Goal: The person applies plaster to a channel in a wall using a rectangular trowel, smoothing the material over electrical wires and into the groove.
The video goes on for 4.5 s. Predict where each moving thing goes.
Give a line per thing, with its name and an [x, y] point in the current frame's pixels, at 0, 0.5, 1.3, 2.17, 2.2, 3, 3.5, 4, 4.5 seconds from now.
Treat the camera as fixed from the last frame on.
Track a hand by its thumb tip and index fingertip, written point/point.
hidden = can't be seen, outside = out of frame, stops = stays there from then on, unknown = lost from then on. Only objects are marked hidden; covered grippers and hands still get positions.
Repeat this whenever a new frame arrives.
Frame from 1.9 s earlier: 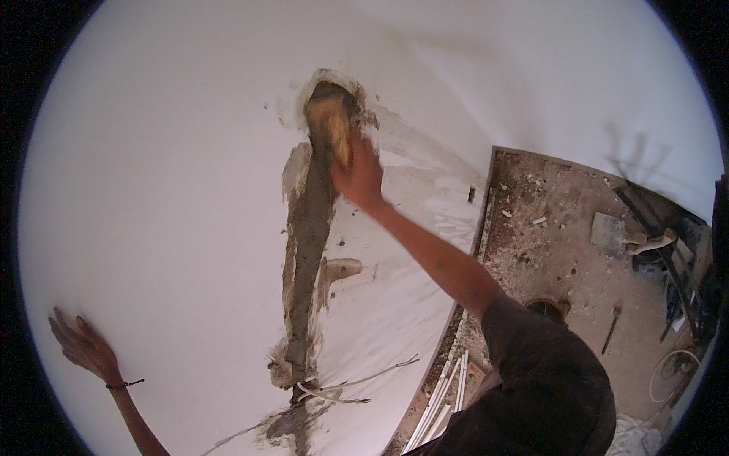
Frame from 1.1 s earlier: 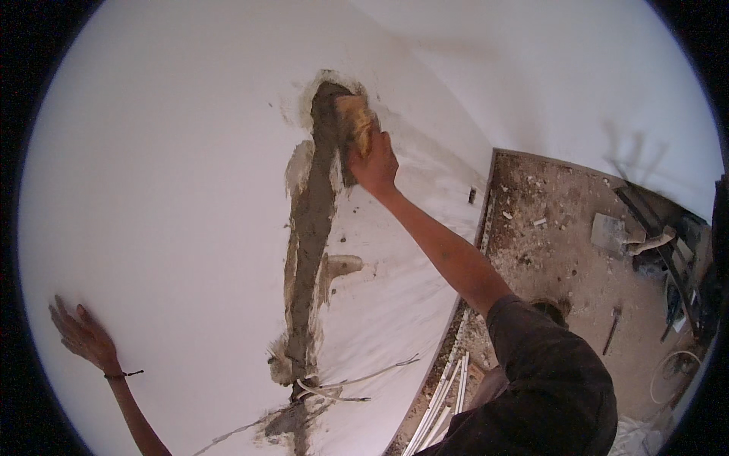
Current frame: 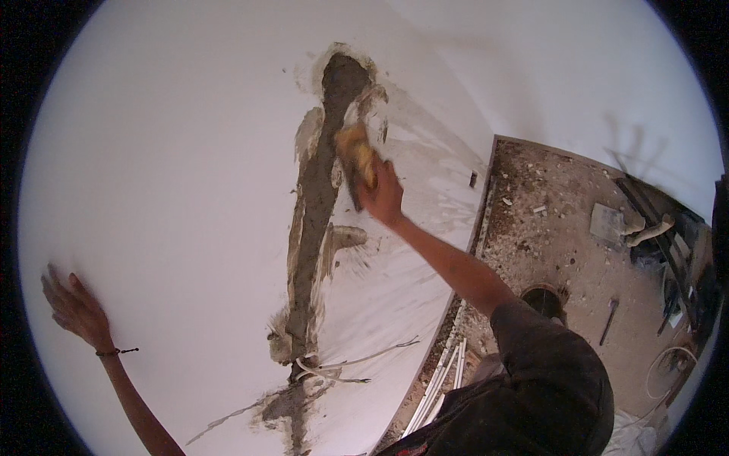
rectangular wooden plastering float: [358, 161] [362, 109] [340, 138] [315, 186] [317, 184] [318, 213] [298, 249] [297, 237] [311, 225]
left hand: [72, 274]/[50, 262] [72, 273]/[51, 263] [72, 272]/[48, 263] [123, 380]/[101, 372] [127, 385]/[105, 377] [132, 392]/[108, 381] [131, 395]/[108, 384] [128, 390]/[108, 383] [133, 395]/[112, 389]
right hand: [365, 172]/[380, 145] [362, 130]/[382, 105] [347, 163]/[363, 136] [318, 217]/[331, 191] [319, 214]/[333, 188] [330, 222]/[341, 198] [313, 266]/[318, 241] [304, 256]/[317, 231] [314, 243]/[327, 219]

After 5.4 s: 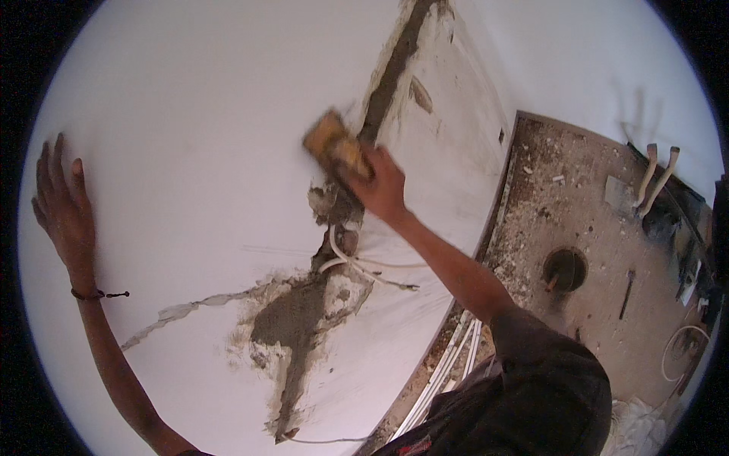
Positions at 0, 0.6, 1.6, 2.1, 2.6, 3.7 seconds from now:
rectangular wooden plastering float: [338, 152] [322, 248] [380, 182] [355, 220] [368, 142] [413, 30]
right hand: [343, 190]/[354, 157] [353, 240]/[348, 211] [384, 196]/[395, 177] [368, 231]/[375, 204] [375, 164]/[388, 138] [419, 43]/[431, 33]

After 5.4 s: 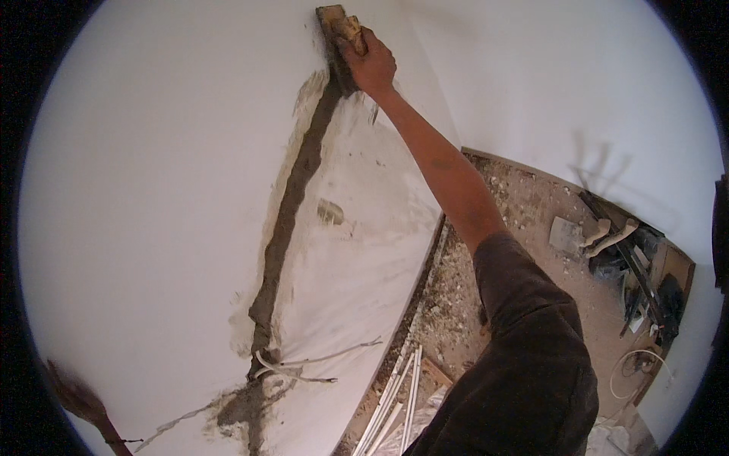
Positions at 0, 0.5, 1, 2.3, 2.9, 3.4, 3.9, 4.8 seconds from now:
rectangular wooden plastering float: [343, 40] [439, 211] [487, 321] [492, 400] [500, 406] [496, 388] [494, 403] [498, 404]
right hand: [355, 42]/[374, 33] [452, 207]/[434, 207] [495, 313]/[483, 313] [495, 402]/[484, 395] [498, 407]/[494, 405] [490, 400]/[488, 391] [497, 403]/[488, 401] [498, 403]/[491, 404]

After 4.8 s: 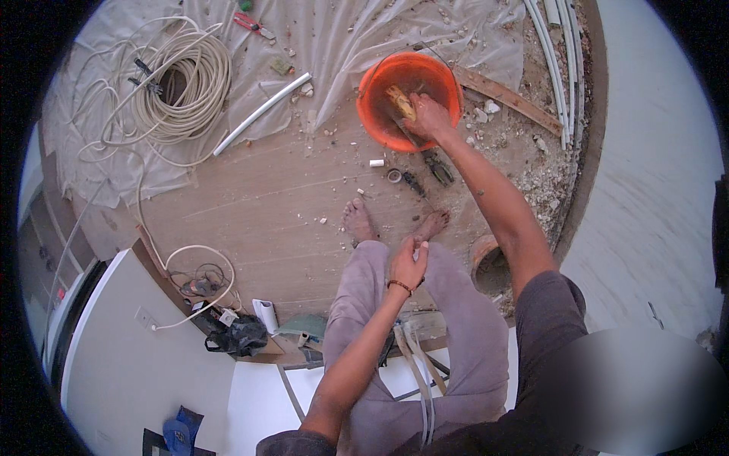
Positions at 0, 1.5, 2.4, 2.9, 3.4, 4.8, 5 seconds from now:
rectangular wooden plastering float: [402, 108] [387, 100] [595, 191] [648, 394] [619, 408] [626, 416] [659, 396]
left hand: [425, 242]/[417, 244] [422, 243]/[413, 243] [342, 375]/[334, 348] unknown
right hand: [407, 116]/[414, 98] [407, 114]/[405, 88] [588, 203]/[601, 181] [651, 391]/[645, 391] [626, 405]/[611, 412] [632, 411]/[619, 418] [663, 391]/[651, 398]

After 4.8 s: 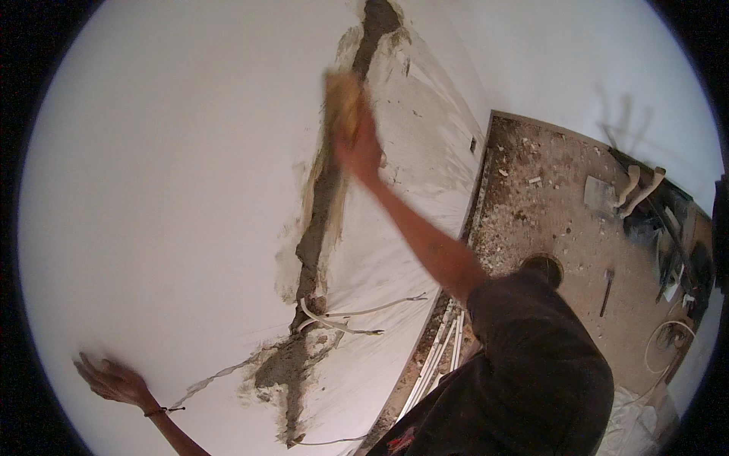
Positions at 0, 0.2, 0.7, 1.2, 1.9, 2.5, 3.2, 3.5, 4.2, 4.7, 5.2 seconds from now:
rectangular wooden plastering float: [345, 108] [318, 223] [326, 139] [399, 26] [392, 21] [408, 11] [407, 15] [368, 11] [337, 132] [333, 152] [380, 63]
right hand: [340, 129]/[365, 101] [326, 243]/[336, 210] [323, 163]/[347, 130] [394, 26]/[419, 16] [387, 20]/[413, 12] [400, 12]/[423, 4] [396, 16]/[417, 10] [364, 26]/[390, 9] [339, 155]/[358, 123] [335, 183]/[351, 150] [367, 71]/[396, 57]

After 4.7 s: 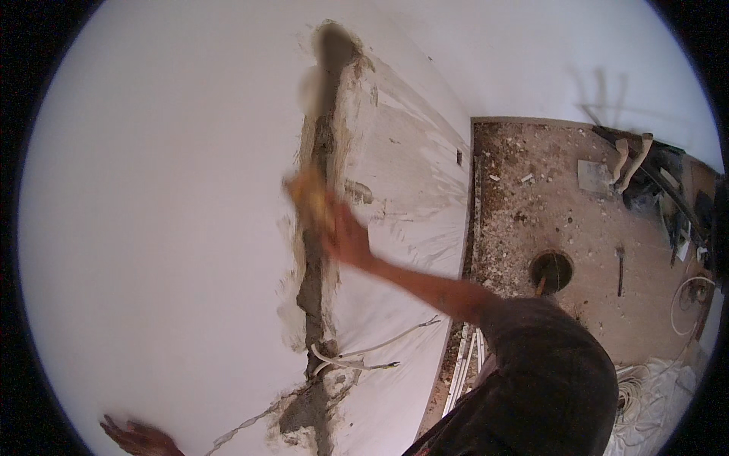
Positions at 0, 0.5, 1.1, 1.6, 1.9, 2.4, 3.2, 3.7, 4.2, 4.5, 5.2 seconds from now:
rectangular wooden plastering float: [312, 202] [340, 103] [332, 157] [305, 262] [470, 207] [611, 391] [577, 249] [486, 294] [563, 197] [574, 227] [571, 270]
left hand: [127, 427]/[104, 419] [130, 425]/[104, 415] [136, 429]/[107, 414] [136, 432]/[110, 420] [130, 422]/[108, 416] [186, 408]/[176, 375] [505, 351]/[505, 348] [538, 374]/[538, 373] [563, 337]/[565, 335] [604, 353]/[602, 353] [655, 303]/[653, 305]
right hand: [320, 232]/[329, 197] [329, 115]/[354, 94] [320, 179]/[345, 153] [306, 276]/[325, 244] [461, 211]/[461, 191] [619, 373]/[626, 369] [569, 253]/[568, 235] [489, 299]/[474, 281] [564, 202]/[555, 190] [573, 237]/[564, 228] [572, 272]/[563, 266]

